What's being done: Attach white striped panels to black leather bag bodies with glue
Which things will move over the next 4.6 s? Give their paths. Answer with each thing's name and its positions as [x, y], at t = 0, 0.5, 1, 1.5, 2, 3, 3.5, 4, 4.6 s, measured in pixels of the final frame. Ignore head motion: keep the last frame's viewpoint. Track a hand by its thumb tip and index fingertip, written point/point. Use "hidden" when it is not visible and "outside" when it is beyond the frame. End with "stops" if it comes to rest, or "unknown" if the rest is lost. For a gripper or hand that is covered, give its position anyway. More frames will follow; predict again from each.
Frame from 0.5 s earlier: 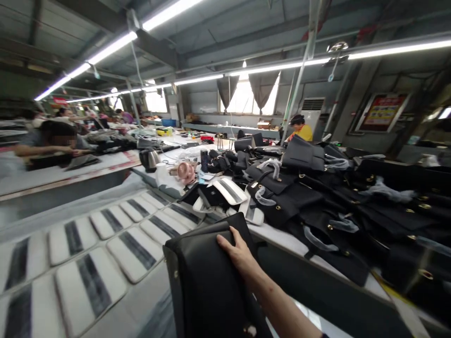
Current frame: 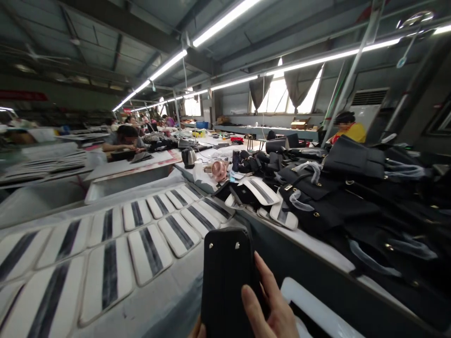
black leather bag with studded base: [229, 284] [214, 314] outside outside [272, 330] outside [254, 326] [249, 325] [255, 333]
right hand: [253, 283]/[257, 254] [236, 275]/[232, 264] [274, 308]/[271, 296] [294, 308]/[293, 310] [297, 292]/[297, 304] [281, 330]/outside unknown

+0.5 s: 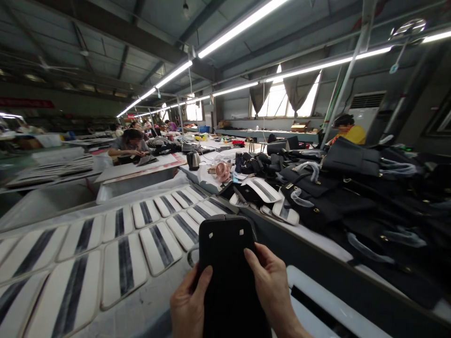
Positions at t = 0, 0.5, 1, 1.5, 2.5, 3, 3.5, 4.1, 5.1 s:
black leather bag with studded base: [229, 280] [261, 301] [280, 305] [277, 295] [259, 300] [262, 282] [257, 290] [262, 300] [258, 304]
left hand: [209, 267]/[206, 260] [242, 275]/[241, 268] [256, 272]/[257, 286] [256, 247]/[248, 259] [277, 289]/[274, 273] [209, 275]/[210, 264] unknown
right hand: [246, 248]/[242, 243] [278, 276]/[275, 270] [295, 279]/[295, 284] [297, 265]/[297, 278] [284, 289]/[284, 304] unknown

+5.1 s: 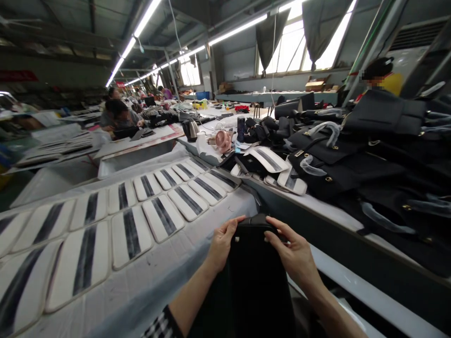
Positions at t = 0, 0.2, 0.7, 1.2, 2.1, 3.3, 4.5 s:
black leather bag with studded base: [257, 280] [252, 280] [249, 279] [248, 275] [246, 275] [245, 267] [248, 270]
left hand: [235, 222]/[244, 219] [227, 219]/[241, 217] [235, 241]/[231, 228] [236, 236]/[228, 220] [252, 232]/[258, 220] [250, 234]/[258, 224] [248, 232]/[244, 226]
right hand: [268, 233]/[267, 220] [263, 227]/[263, 218] [260, 234]/[263, 226] [261, 234]/[266, 221] [255, 238]/[251, 240] [265, 306]/[257, 311] [261, 257]/[268, 256]

